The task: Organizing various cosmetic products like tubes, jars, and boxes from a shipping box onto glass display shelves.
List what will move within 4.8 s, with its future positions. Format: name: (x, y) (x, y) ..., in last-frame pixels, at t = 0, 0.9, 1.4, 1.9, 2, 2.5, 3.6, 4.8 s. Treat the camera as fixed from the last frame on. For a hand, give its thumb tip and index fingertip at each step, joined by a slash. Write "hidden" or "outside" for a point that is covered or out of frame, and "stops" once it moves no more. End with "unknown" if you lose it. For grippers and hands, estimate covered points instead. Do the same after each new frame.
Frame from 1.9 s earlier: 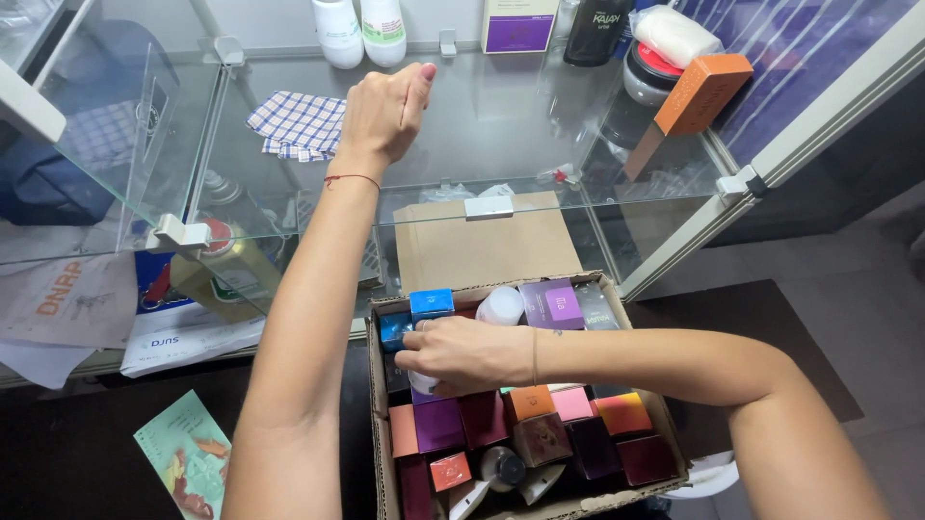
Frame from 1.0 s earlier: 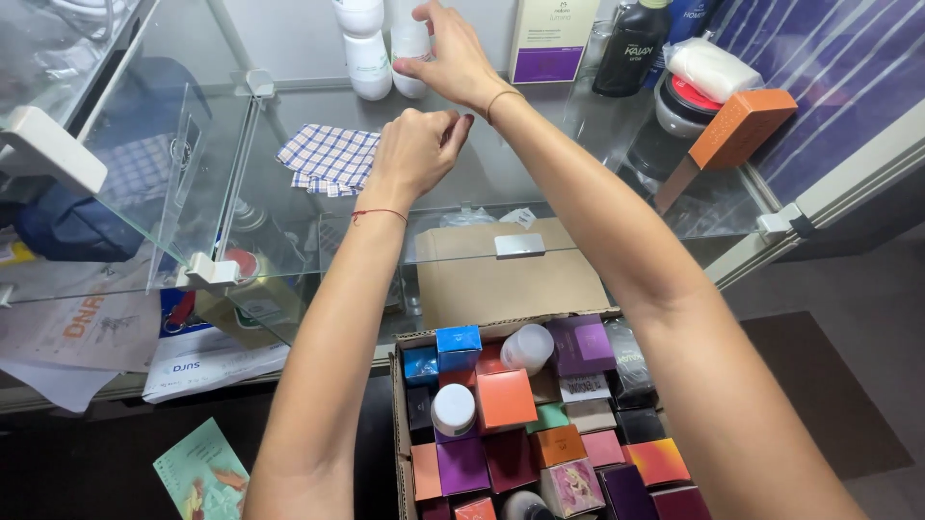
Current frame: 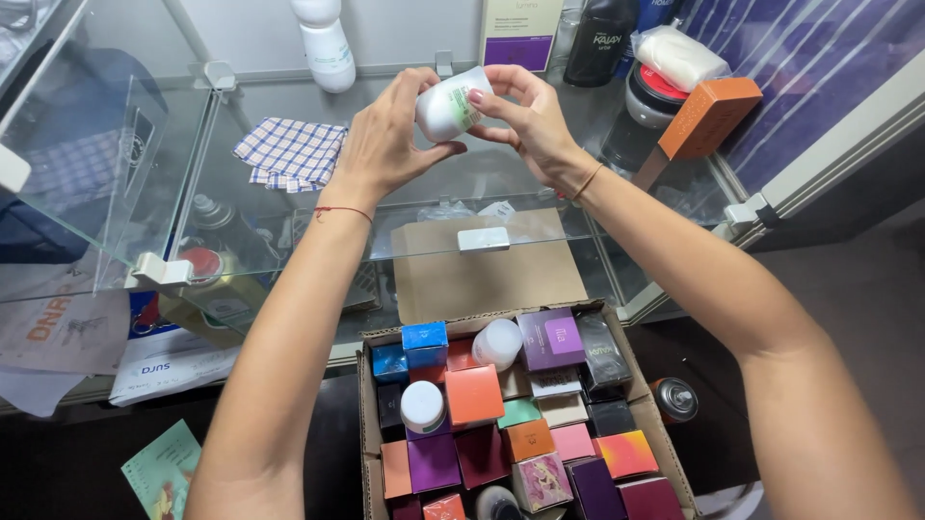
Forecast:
white roll-on deodorant with light green label: (452, 104) (460, 105) (454, 90) (460, 97) (458, 92) (462, 98) (523, 121) (434, 465)
left hand: (462, 147)/(431, 90) (467, 147)/(435, 75) (455, 122)/(434, 87) (464, 142)/(427, 89) (461, 138)/(428, 85) (467, 144)/(435, 84) (436, 105)/(424, 96) (426, 94)/(408, 145)
right hand: (473, 97)/(476, 79) (471, 103)/(472, 71) (471, 113)/(466, 59) (472, 102)/(472, 73) (472, 103)/(470, 68) (467, 112)/(471, 78) (513, 160)/(525, 86) (461, 480)/(416, 457)

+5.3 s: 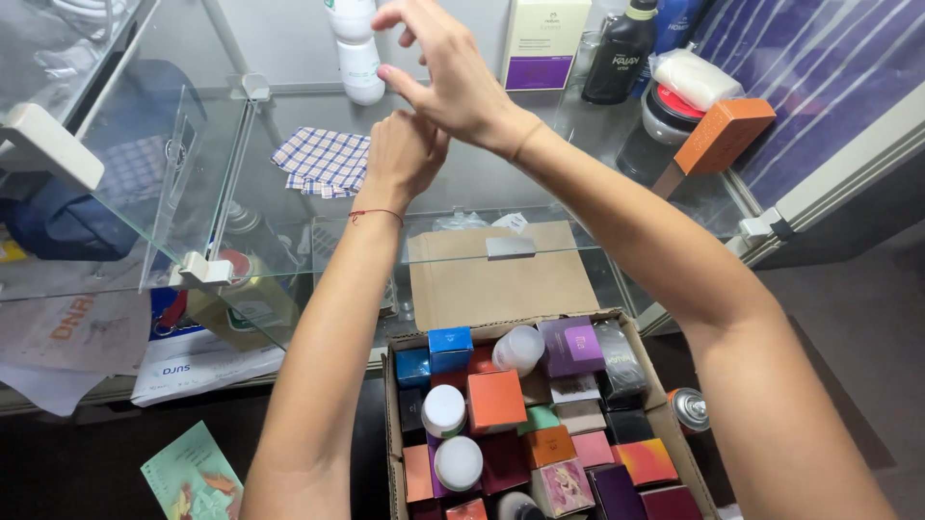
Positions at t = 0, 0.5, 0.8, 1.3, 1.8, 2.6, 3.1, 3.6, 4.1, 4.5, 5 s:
white roll-on deodorant with green label: (351, 17) (357, 25) (357, 30) (462, 70) (487, 104) (479, 107) (477, 106) (479, 107) (480, 112) (478, 105) (482, 113)
left hand: (449, 117)/(430, 141) (444, 123)/(429, 151) (442, 116)/(425, 149) (467, 120)/(418, 86) (481, 139)/(460, 93) (484, 134)/(450, 93) (485, 141)/(457, 97) (486, 131)/(459, 112) (489, 154)/(457, 105) (486, 134)/(460, 108) (492, 150)/(465, 117)
right hand: (382, 81)/(378, 40) outside/(384, 8) (353, 16)/(384, 5) (456, 75)/(476, 37) (492, 100)/(492, 78) (490, 113)/(487, 80) (487, 116)/(486, 77) (487, 118)/(489, 80) (485, 117)/(493, 88) (486, 123)/(484, 72) (482, 129)/(492, 91)

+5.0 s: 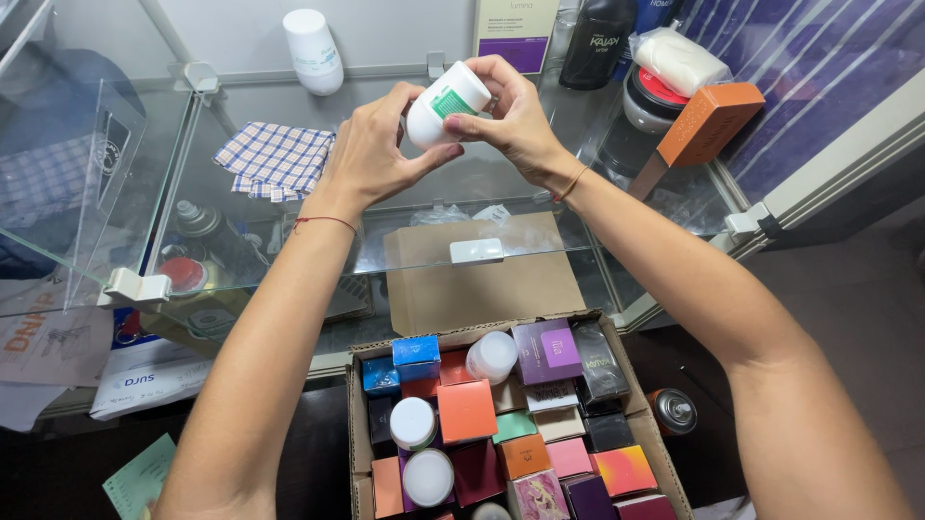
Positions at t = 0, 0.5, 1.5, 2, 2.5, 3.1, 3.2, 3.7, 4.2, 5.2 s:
white roll-on deodorant with green label: (447, 104) (444, 102) (494, 484) (482, 474) stops
white roll-on deodorant with green label: (314, 52) (314, 52) (314, 52) (314, 52) (314, 52) (334, 63) (347, 69) (453, 111) (442, 107) (442, 97)
left hand: (459, 146)/(428, 109) (453, 137)/(433, 102) (418, 103)/(414, 120) (416, 98)/(416, 131) (426, 121)/(405, 152) (434, 131)/(416, 154) (441, 129)/(422, 155) (453, 163)/(424, 90) (450, 142)/(426, 98) (448, 130)/(422, 98)
right hand: (445, 123)/(457, 79) (445, 127)/(448, 74) (514, 497)/(474, 482) (500, 496)/(455, 472) (335, 68)/(337, 12) (317, 65)/(317, 26) (335, 75)/(336, 35) (468, 101)/(469, 80) (463, 96)/(456, 76) (461, 111)/(456, 66)

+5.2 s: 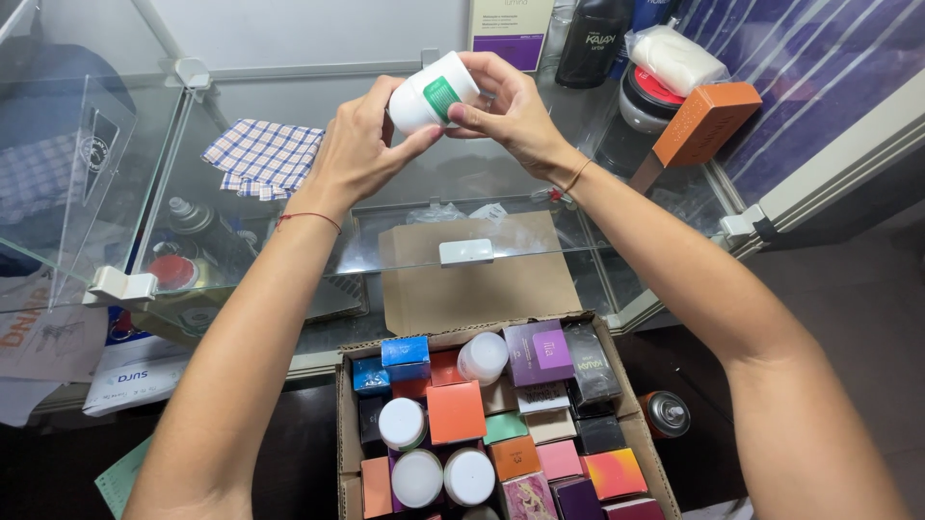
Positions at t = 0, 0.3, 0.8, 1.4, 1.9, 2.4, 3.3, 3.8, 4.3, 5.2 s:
white roll-on deodorant with green label: (432, 95) (435, 101) (441, 102) (482, 93) (540, 420) (504, 420) stops
orange Castanha carton: (707, 123) (707, 123) (707, 123) (707, 123) (707, 123) (707, 123) (696, 148) (463, 115) (450, 109) (441, 106)
left hand: (438, 130)/(412, 96) (436, 123)/(406, 133) (443, 146)/(419, 104) (419, 110)/(415, 88) (405, 93)/(398, 109) (402, 90)/(401, 115) (413, 97)/(405, 116) (454, 152)/(424, 97) (430, 148)/(413, 94) (429, 118)/(402, 117)
right hand: (451, 111)/(446, 64) (448, 117)/(441, 61) (449, 116)/(455, 72) (478, 118)/(486, 65) (546, 460)/(524, 401) (515, 449)/(482, 399) (706, 158)/(706, 117) (485, 109)/(490, 85) (471, 99)/(474, 64) (466, 119)/(455, 65)

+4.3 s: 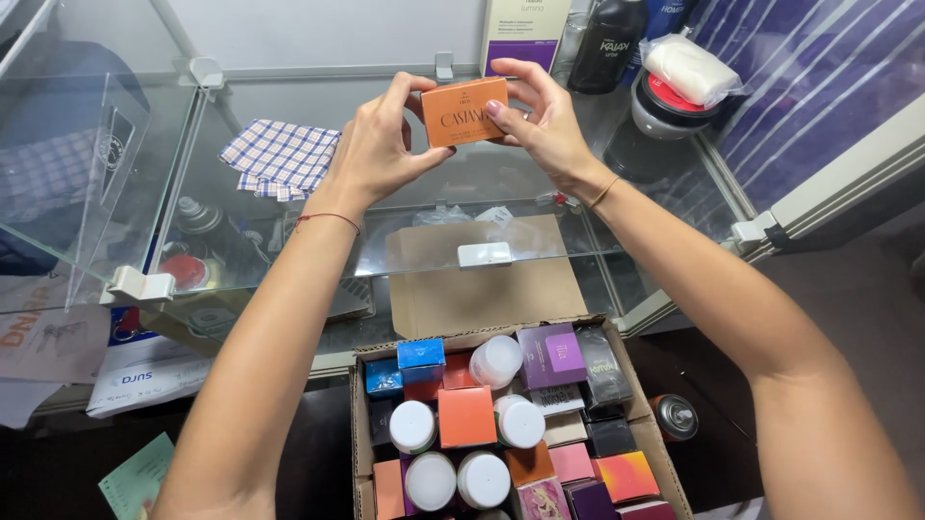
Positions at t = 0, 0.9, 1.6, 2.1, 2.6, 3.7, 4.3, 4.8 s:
orange Castanha carton: (467, 113) (458, 109) (464, 117) (471, 120) (631, 371) (608, 361) stops
flat cream and purple box: (523, 36) (523, 36) (523, 36) (523, 36) (523, 36) (523, 36) (516, 38) (474, 64)
left hand: (446, 151)/(431, 97) (448, 121)/(419, 120) (451, 134)/(429, 135) (437, 113)/(425, 145) (428, 102)/(434, 139) (442, 116)/(425, 146) (447, 131)/(429, 147) (462, 159)/(409, 65)
right hand: (489, 103)/(491, 68) (484, 123)/(475, 70) (479, 114)/(479, 86) (506, 108)/(495, 86) (647, 395)/(649, 361) (566, 145)/(564, 93) (532, 32)/(536, 9) (515, 50)/(516, 35)

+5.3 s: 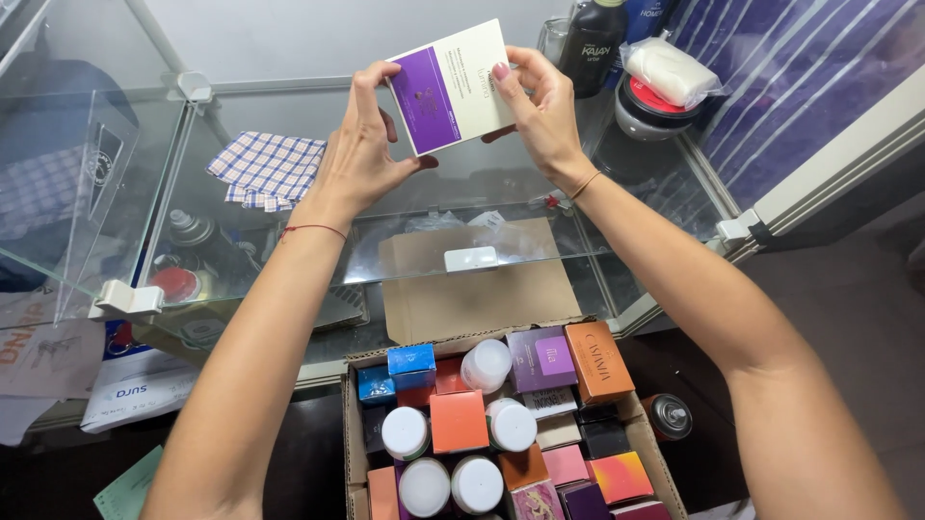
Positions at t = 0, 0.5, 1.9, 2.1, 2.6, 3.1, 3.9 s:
flat cream and purple box: (451, 87) (451, 91) (443, 76) (453, 79) (593, 397) (604, 518) (609, 512)
left hand: (436, 163)/(396, 77) (411, 145)/(395, 71) (412, 105)/(405, 126) (391, 98)/(396, 156) (401, 107)/(395, 157) (401, 106)/(391, 155) (397, 100)/(392, 154)
right hand: (496, 68)/(491, 55) (493, 71)/(507, 54) (493, 84)/(482, 68) (512, 68)/(493, 56) (594, 326)/(569, 319) (573, 460)/(554, 440) outside/(564, 445)

